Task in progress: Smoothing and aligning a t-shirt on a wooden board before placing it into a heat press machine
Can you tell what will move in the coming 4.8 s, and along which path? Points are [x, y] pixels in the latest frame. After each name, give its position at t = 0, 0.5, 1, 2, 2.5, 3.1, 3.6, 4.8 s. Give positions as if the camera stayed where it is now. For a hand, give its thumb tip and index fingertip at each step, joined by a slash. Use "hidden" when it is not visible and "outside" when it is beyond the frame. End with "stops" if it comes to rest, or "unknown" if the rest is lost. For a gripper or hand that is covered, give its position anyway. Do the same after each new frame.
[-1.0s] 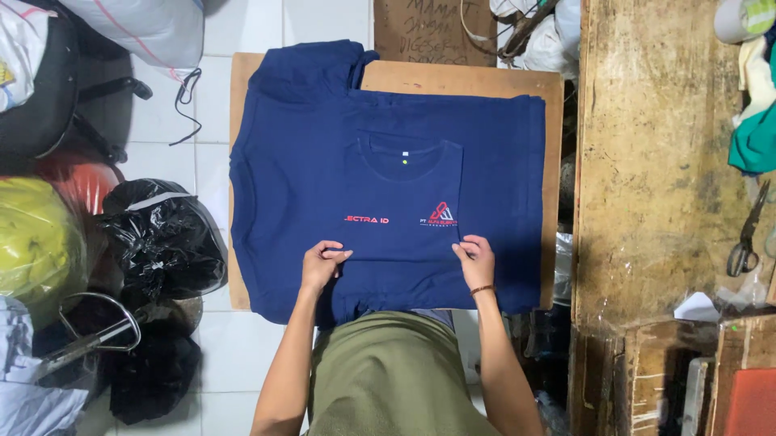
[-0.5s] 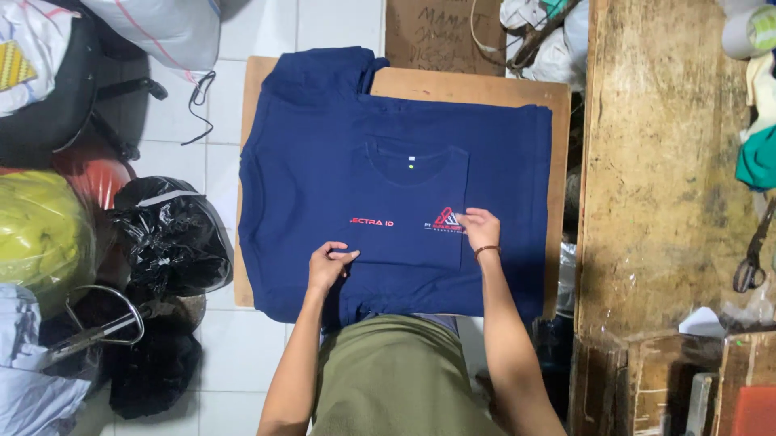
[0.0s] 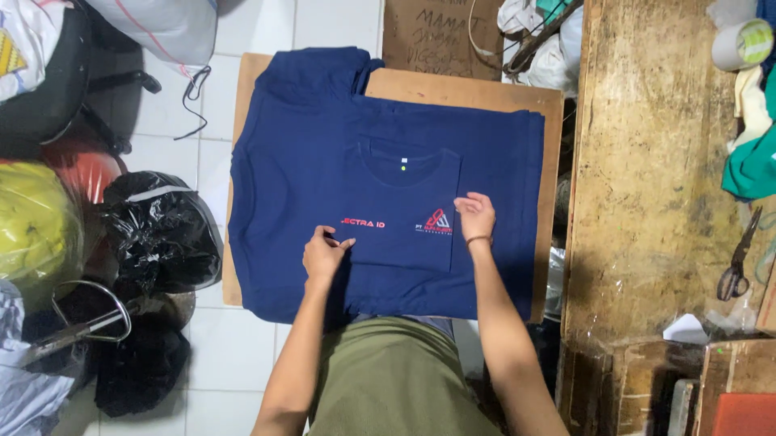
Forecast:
folded navy t-shirt with red logo: [399, 206] [399, 201] [399, 201] [405, 204] [568, 227] [643, 211] [649, 202] [649, 202]
left hand: [352, 242]/[335, 229] [405, 205]/[402, 178] [363, 149]/[351, 125] [368, 176]/[366, 170] [547, 177]/[548, 167] [629, 170]/[619, 159] [494, 198]/[487, 173] [251, 277]/[246, 285]
right hand: [455, 202]/[467, 194] [408, 216]/[430, 195] [432, 177]/[452, 157] [445, 191]/[460, 176] [611, 261]/[629, 249] [622, 258]/[620, 263] [571, 260]/[583, 251] [506, 287]/[519, 287]

